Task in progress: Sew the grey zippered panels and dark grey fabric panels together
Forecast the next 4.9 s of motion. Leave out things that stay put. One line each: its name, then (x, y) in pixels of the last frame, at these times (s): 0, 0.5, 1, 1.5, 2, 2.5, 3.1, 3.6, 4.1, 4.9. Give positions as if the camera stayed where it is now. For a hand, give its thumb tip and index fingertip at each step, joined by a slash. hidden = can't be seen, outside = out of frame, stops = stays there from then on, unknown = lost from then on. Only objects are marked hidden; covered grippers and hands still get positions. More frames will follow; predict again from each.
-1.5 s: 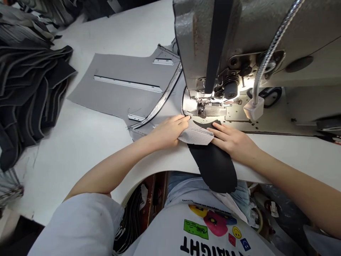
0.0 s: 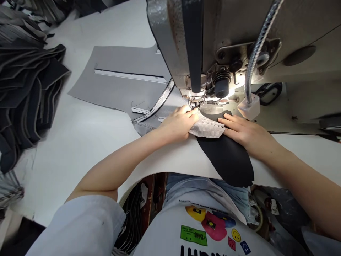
grey zippered panel with curved end section: (143, 90) (143, 90) (144, 89) (144, 89) (145, 85) (150, 75) (148, 75) (150, 65) (153, 64) (150, 56)
small curved dark grey fabric piece: (226, 154) (225, 156) (223, 153) (208, 156) (185, 152) (179, 153) (183, 146) (159, 127) (154, 112) (155, 110)
left hand: (181, 127)/(192, 123) (181, 129)/(192, 125) (182, 126)/(193, 123) (186, 128)/(196, 122) (180, 121)/(194, 112) (190, 125)/(197, 125) (188, 120)/(192, 114) (186, 118)/(188, 122) (182, 114)/(189, 114) (192, 114)/(193, 111)
right hand: (231, 131)/(217, 129) (231, 132)/(217, 130) (232, 132)/(217, 131) (210, 152)/(202, 149) (190, 153)/(180, 148) (186, 150)/(177, 145) (201, 136)/(198, 140) (184, 147)/(183, 136) (166, 145)/(171, 129) (204, 120)/(200, 110)

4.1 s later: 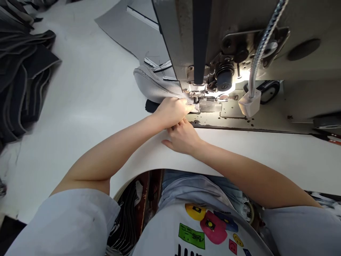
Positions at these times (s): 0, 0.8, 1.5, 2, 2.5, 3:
grey zippered panel with curved end section: (152, 55) (149, 45) (151, 38) (151, 35) (153, 41) (127, 69)
small curved dark grey fabric piece: (152, 107) (152, 104) (153, 100) (153, 101) (147, 100) (166, 136)
left hand: (181, 110)/(188, 110) (190, 110)/(192, 107) (189, 101)/(190, 102) (188, 102)/(189, 102) (181, 101)/(181, 93) (164, 116)/(154, 115)
right hand: (163, 141)/(168, 125) (202, 117)/(199, 107) (203, 114)/(201, 109) (203, 115)/(201, 109) (203, 115)/(200, 109) (193, 133)/(182, 124)

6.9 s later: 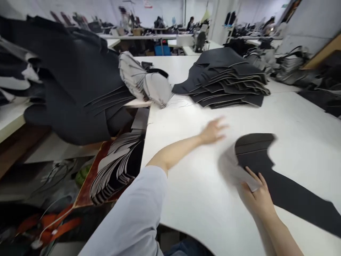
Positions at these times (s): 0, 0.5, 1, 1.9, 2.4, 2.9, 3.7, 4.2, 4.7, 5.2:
grey zippered panel with curved end section: (282, 188) (275, 187) (270, 187) (283, 194) (296, 212) outside outside outside outside outside
small curved dark grey fabric piece: (237, 169) (230, 152) (227, 153) (236, 149) (245, 181) hidden hidden hidden hidden hidden
grey zippered panel with dark backing: (217, 61) (217, 61) (217, 62) (199, 77) (214, 107) (219, 132) (233, 193) (234, 201) (239, 206) (242, 208)
left hand: (223, 137)/(226, 130) (228, 81)/(229, 67) (221, 76)/(219, 71) (192, 101)/(189, 98) (193, 152)/(200, 149) unknown
right hand: (239, 191)/(232, 177) (245, 186)/(230, 166) (229, 184)/(230, 165) (246, 181)/(239, 163) (273, 233)/(258, 206) outside outside outside outside outside

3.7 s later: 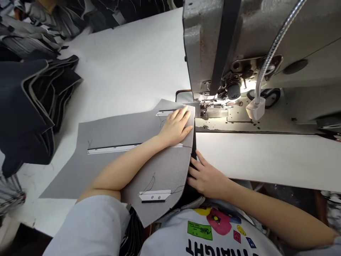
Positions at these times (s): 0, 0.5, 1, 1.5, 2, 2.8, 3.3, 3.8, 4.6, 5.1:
grey zippered panel with curved end section: (189, 191) (193, 189) (196, 190) (197, 189) (199, 188) (200, 189) (202, 190) (200, 193) (194, 191) (205, 180)
grey zippered panel with dark backing: (131, 151) (135, 152) (139, 150) (141, 148) (140, 150) (141, 150) (142, 151) (141, 149) (139, 149) (158, 140)
left hand: (191, 126)/(191, 112) (195, 128)/(196, 116) (198, 126)/(199, 113) (200, 126)/(202, 113) (200, 126)/(202, 113) (202, 126)/(203, 112) (203, 125)/(204, 112) (203, 125)/(203, 113) (203, 125)/(209, 110) unknown
right hand: (189, 180)/(184, 176) (193, 168)/(187, 163) (195, 170)/(191, 166) (196, 169)/(193, 166) (198, 170)/(194, 167) (200, 169)/(195, 167) (200, 168)/(198, 167) (199, 169)/(197, 166) (195, 172)/(192, 169) (301, 182)/(304, 178)

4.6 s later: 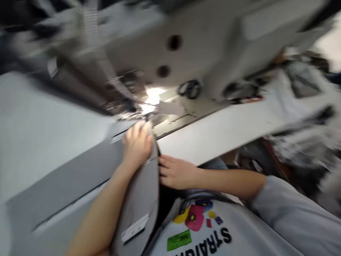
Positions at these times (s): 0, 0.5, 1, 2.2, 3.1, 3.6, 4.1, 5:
grey zippered panel with curved end section: (168, 199) (174, 183) (174, 183) (169, 231) (152, 234) (139, 222) (151, 234) (156, 229)
grey zippered panel with dark backing: (96, 192) (127, 170) (149, 153) (99, 196) (102, 176) (97, 183) (104, 178) (103, 184)
long narrow grey fabric strip: hidden (263, 124) (274, 125) (232, 195) (176, 192) (172, 196) stops
right hand: (159, 183)/(158, 180) (248, 140)/(249, 135) (278, 130)/(269, 129) (198, 165)/(187, 167) (160, 161)/(152, 144) (157, 162)/(147, 142) (158, 159)/(152, 144) (161, 167)/(160, 165)

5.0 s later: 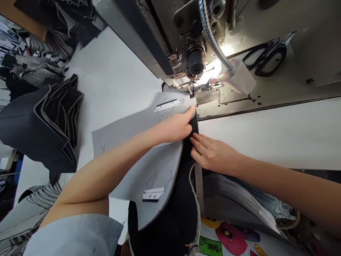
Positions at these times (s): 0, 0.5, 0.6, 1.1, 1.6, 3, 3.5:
grey zippered panel with curved end section: (178, 206) (189, 193) (188, 194) (188, 180) (177, 172) (188, 171) (197, 165)
small curved dark grey fabric piece: hidden (198, 218) (197, 219) (189, 198) (188, 181) (200, 178) (200, 175)
grey zippered panel with dark backing: (144, 146) (142, 138) (141, 137) (141, 130) (143, 123) hidden (153, 130)
left hand: (185, 126)/(191, 106) (191, 121)/(192, 98) (188, 129)/(190, 105) (187, 117)/(193, 98) (186, 130)/(190, 108) unknown
right hand: (195, 152)/(194, 148) (200, 148)/(191, 139) (198, 160)/(188, 150) (199, 169)/(185, 154) (199, 169)/(187, 160) (211, 160)/(197, 156) unknown

